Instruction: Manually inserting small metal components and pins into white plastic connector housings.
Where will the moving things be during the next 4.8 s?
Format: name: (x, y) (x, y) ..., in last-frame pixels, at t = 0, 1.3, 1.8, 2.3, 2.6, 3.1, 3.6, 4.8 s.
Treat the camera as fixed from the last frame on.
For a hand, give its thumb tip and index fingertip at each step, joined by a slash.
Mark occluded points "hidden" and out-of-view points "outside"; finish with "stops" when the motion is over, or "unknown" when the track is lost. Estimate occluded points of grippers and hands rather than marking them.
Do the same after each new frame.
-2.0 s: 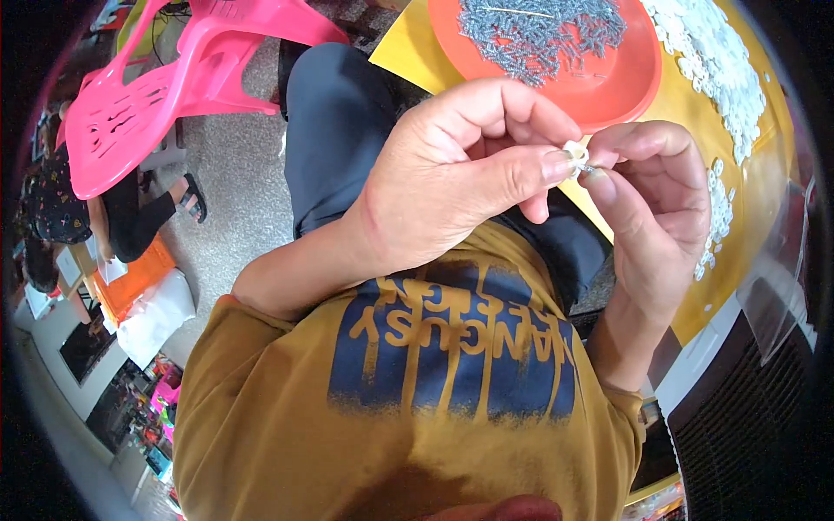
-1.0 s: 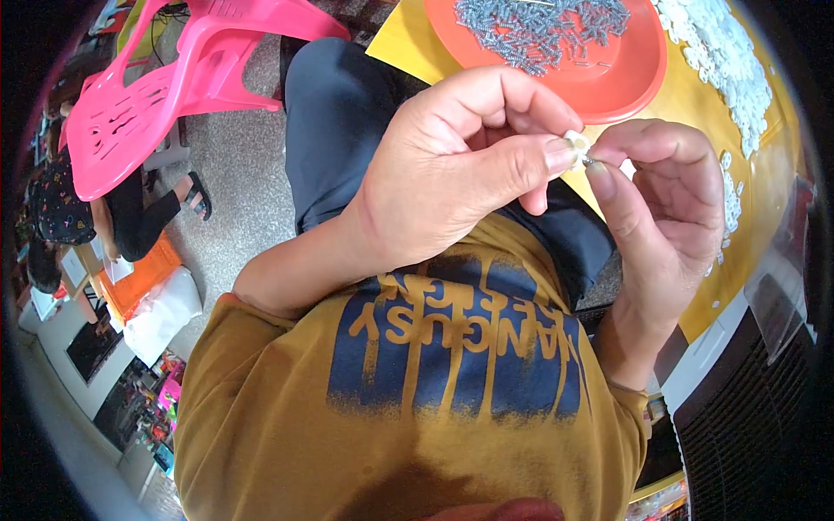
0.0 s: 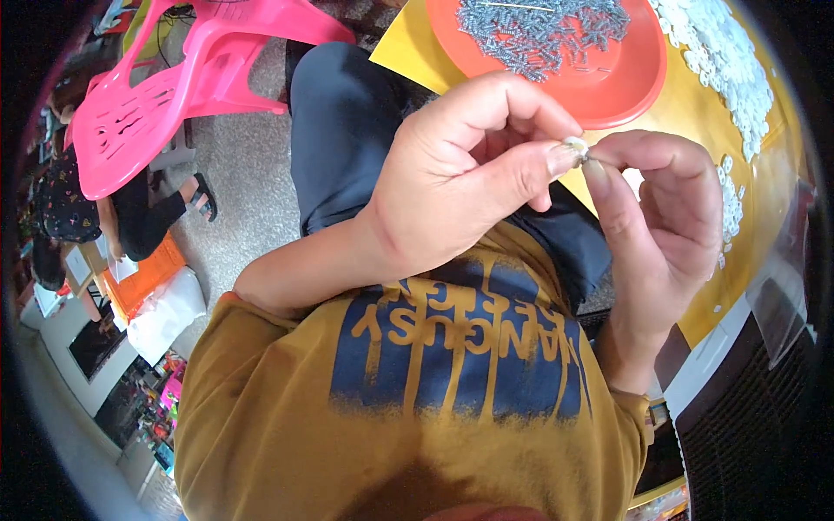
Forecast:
small white two-hole plastic insert: (575, 150) (547, 166) (527, 162) (554, 194) (547, 182) (555, 198) (554, 204) (545, 195)
small metal spring: (585, 158) (556, 173) (540, 172) (564, 204) (558, 192) (566, 213) (561, 214) (555, 205)
left hand: (565, 164)/(565, 132) (534, 179)/(544, 153) (517, 165)/(521, 148) (543, 195)/(551, 181) (534, 185)/(542, 169) (541, 205)/(546, 191) (547, 201)/(552, 192) (537, 193)/(541, 179)
right hand: (595, 174)/(625, 153) (569, 191)/(590, 180) (581, 239)/(605, 241) (675, 299)/(652, 289) (645, 329)/(631, 296) (609, 295)/(608, 290) (629, 321)/(619, 280) (691, 162)/(691, 142)

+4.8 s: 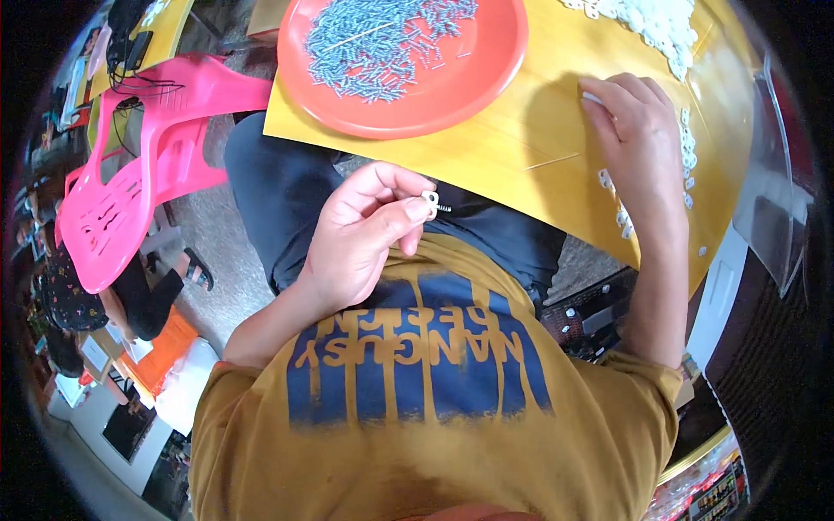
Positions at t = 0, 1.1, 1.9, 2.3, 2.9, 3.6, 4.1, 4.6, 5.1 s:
small white two-hole plastic insert: (430, 203) (408, 180) (411, 182) (425, 181) (437, 191) (430, 190) (440, 205) (444, 218) (448, 218)
small metal spring: (443, 208) (423, 184) (425, 183) (438, 182) hidden hidden hidden hidden hidden
white oval plastic housing: (592, 98) (457, 173) (465, 170) (462, 170) (461, 183) (446, 180) (457, 195) stops
left hand: (419, 204)/(423, 189) (399, 189)/(411, 158) (407, 192)/(414, 160) (416, 187)/(423, 156) (422, 202)/(439, 165) (420, 210)/(433, 153) (423, 222)/(444, 159) (428, 232)/(442, 181) (420, 228)/(440, 178)
right hand: (601, 104)/(594, 83) (465, 175)/(448, 142) (464, 189)/(467, 137) (484, 190)/(478, 133) (479, 203)/(472, 148) (457, 202)/(443, 143) (454, 232)/(457, 162) (449, 251)/(453, 167) (452, 238)/(450, 167)

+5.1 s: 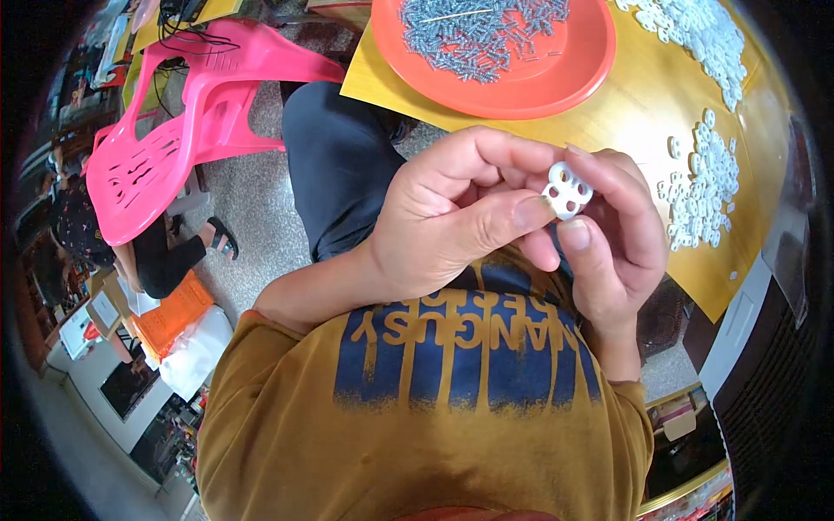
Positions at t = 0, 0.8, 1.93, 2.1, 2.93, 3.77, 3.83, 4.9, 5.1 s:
small white two-hole plastic insert: (556, 199) (559, 204) (596, 210) (596, 218) (582, 207) (583, 212) (585, 211) hidden hidden
white oval plastic housing: (571, 185) (571, 191) (601, 199) (600, 207) (585, 203) (585, 206) (588, 206) hidden hidden
left hand: (530, 204)/(552, 161) (539, 222)/(548, 173) (574, 221)/(579, 187) (571, 229)/(578, 186) (572, 225)/(597, 180) (563, 226)/(583, 178) (563, 226)/(583, 178) unknown
right hand: (555, 221)/(571, 152) (564, 221)/(570, 163) (623, 231)/(596, 175) (625, 242)/(595, 184) (614, 238)/(593, 188) (604, 247)/(606, 175) (605, 247)/(611, 176) (611, 257)/(591, 267) (559, 240)/(565, 249)

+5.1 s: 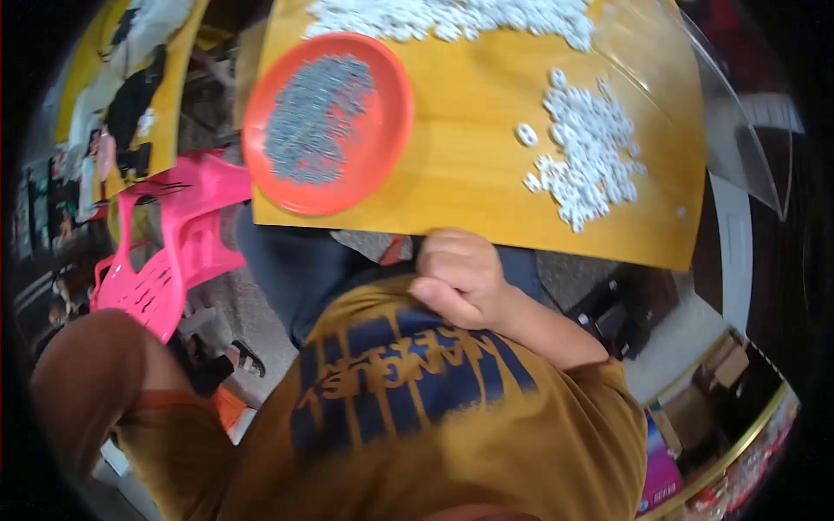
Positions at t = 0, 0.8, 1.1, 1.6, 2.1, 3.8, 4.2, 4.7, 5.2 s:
small white two-hole plastic insert: hidden hidden hidden hidden hidden (285, 243) (301, 246) (302, 260) (310, 253)
small metal spring: hidden hidden hidden hidden hidden hidden (319, 238) (324, 249) (339, 246)
right hand: (417, 282)/(438, 285) (396, 285)/(421, 279) (395, 284)/(416, 279) (404, 281)/(398, 271) (407, 288)/(402, 280) (304, 227)/(309, 173) (318, 232)/(325, 191) (326, 249)/(330, 210) (337, 244)/(335, 213)

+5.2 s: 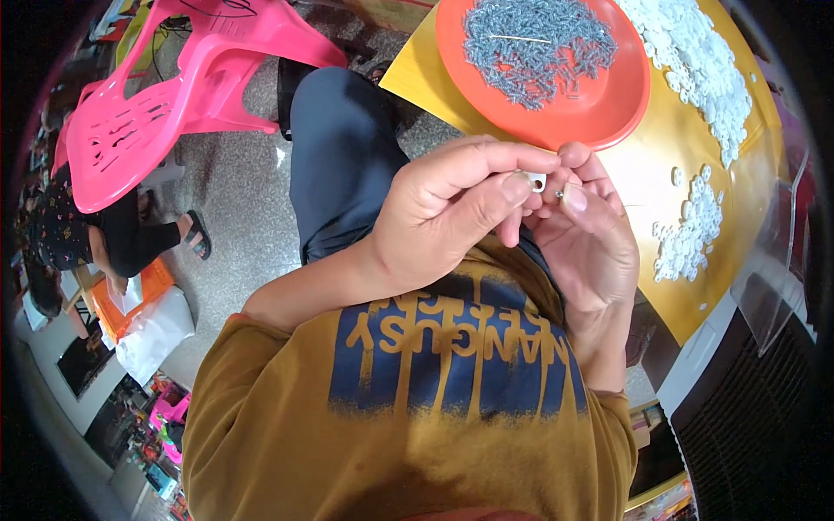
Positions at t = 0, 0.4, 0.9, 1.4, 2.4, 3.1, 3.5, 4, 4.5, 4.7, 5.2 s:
small white two-hole plastic insert: (534, 182) (545, 197) (537, 196) (536, 197) (540, 202) (544, 183) (538, 183) (534, 164) (519, 166) (525, 168) (565, 165)
small metal spring: (559, 194) (560, 200) (556, 206) (547, 206) (546, 211) (557, 198) (552, 184) (546, 171) (534, 175) (538, 177) (581, 179)
white oval plastic housing: (676, 176) (676, 176) (676, 176) (676, 176) (676, 176) (676, 176) (676, 176) (678, 174) (680, 172) (680, 178) (682, 198)
left hand: (524, 189)/(547, 166) (530, 195)/(548, 180) (527, 197)/(529, 176) (526, 203)/(525, 178) (522, 217)/(534, 189) (528, 191)/(538, 169) (522, 193)/(533, 164) (530, 163)/(537, 142) (513, 165)/(525, 151) (515, 163)/(529, 152) (553, 162)/(579, 143)
right hand: (571, 194)/(567, 156) (574, 197)/(585, 158) (570, 207)/(589, 166) (563, 207)/(588, 168) (556, 224)/(591, 201) (570, 220)/(605, 193) (551, 211)/(578, 191) (681, 187)/(690, 178) (683, 178)/(687, 169) (680, 178)/(683, 171) (699, 205)/(682, 167)

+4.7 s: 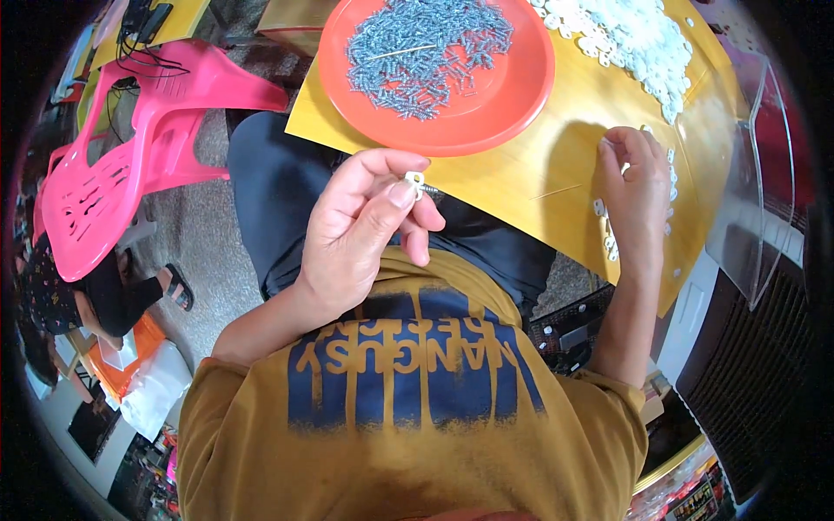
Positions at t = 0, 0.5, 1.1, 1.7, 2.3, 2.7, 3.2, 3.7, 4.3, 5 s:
small white two-hole plastic insert: (414, 184) (429, 176) (426, 185) (430, 185) (442, 190) (442, 193) (443, 196) (445, 202) (432, 246) (380, 282)
small metal spring: (430, 189) (449, 186) (447, 199) (452, 194) (463, 200) (461, 203) (460, 207) (460, 212) hidden hidden
white oval plastic housing: (609, 147) (595, 171) (512, 186) (500, 192) (499, 198) (494, 200) (489, 204) (488, 209) (466, 217) (417, 240)
left hand: (399, 183)/(418, 166) (408, 179)/(446, 147) (407, 192)/(447, 162) (416, 191)/(449, 159) (431, 197)/(458, 168) (430, 199)/(457, 171) (431, 202)/(458, 175) (437, 206)/(461, 187) (415, 235)/(430, 214) (376, 285)/(380, 270)
right hand: (615, 147)/(618, 139) (614, 174)/(587, 136) (526, 191)/(499, 152) (508, 224)/(508, 182) (487, 235)/(513, 176) (486, 236)/(511, 178) (483, 238)/(503, 181) (479, 243)/(502, 190) (451, 256)/(464, 212) (414, 282)/(414, 242)

